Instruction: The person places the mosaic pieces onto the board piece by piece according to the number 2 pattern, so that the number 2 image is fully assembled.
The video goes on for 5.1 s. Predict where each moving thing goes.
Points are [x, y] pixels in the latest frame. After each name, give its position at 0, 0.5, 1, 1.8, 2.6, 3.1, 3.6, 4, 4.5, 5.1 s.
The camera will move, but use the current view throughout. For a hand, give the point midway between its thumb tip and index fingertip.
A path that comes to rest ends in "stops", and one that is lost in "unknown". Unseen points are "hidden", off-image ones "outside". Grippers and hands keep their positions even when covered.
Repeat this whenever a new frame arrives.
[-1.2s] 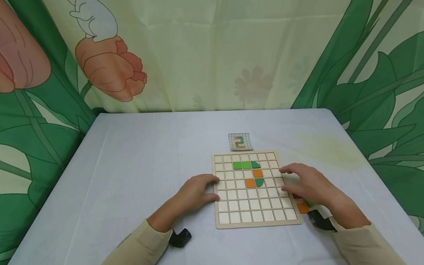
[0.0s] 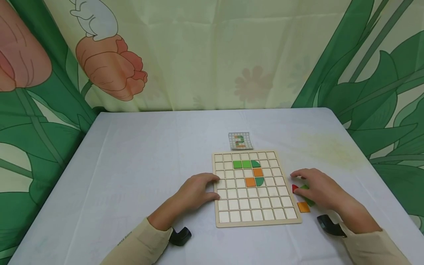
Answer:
red quarter-circle tile: [295, 188] [293, 180] [292, 178] [292, 176] [292, 175] [292, 175] [292, 174] [292, 173] [291, 170] [276, 168]
right hand: [295, 186] [293, 182] [294, 179] [294, 176] [293, 175] [293, 175] [293, 177] [294, 175] [291, 170] [277, 167]

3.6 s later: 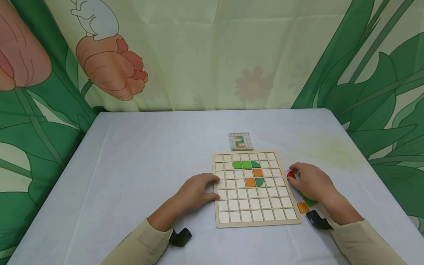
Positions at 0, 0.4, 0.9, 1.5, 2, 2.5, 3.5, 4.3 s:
red quarter-circle tile: [291, 174] [292, 174] [291, 171] [276, 168] [260, 173] [248, 175] [241, 181] [240, 181]
right hand: [292, 177] [293, 175] [291, 170] [277, 167] [262, 171] [250, 176] [242, 181] [241, 182]

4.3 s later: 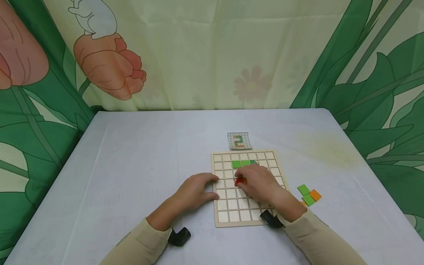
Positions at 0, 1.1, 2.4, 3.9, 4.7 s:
right hand: [240, 181] [242, 184] [286, 176] [308, 185] [303, 185]

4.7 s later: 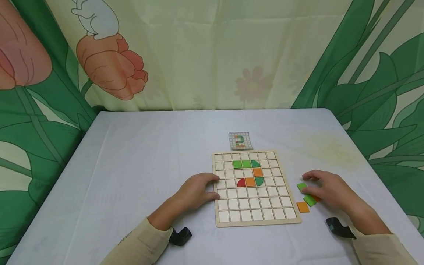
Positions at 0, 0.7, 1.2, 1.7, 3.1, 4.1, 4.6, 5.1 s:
light green square tile: [303, 187] [301, 185] [301, 185] [299, 183] [269, 180] [252, 188] [246, 191] [244, 193]
right hand: [305, 185] [304, 186] [303, 187] [301, 184] [272, 181] [254, 188] [248, 192] [247, 194]

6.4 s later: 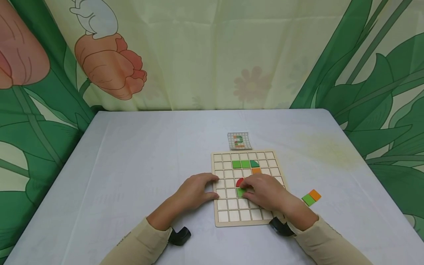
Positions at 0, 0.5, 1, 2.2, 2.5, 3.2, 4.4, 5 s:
right hand: [245, 193] [245, 195] [246, 196] [273, 187] [285, 186] [305, 192] [317, 193] [316, 190]

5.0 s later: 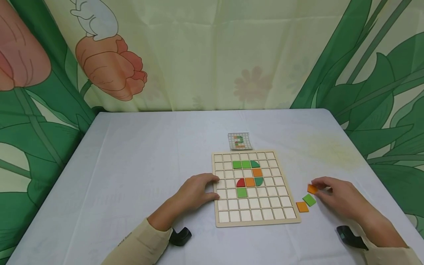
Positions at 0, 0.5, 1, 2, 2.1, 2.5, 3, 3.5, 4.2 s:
orange square tile: [312, 189] [312, 188] [311, 187] [309, 186] [308, 185] [298, 186] [284, 187] [270, 189] [256, 191]
right hand: [317, 190] [316, 188] [314, 188] [312, 186] [311, 186] [301, 186] [286, 188] [272, 189] [258, 191]

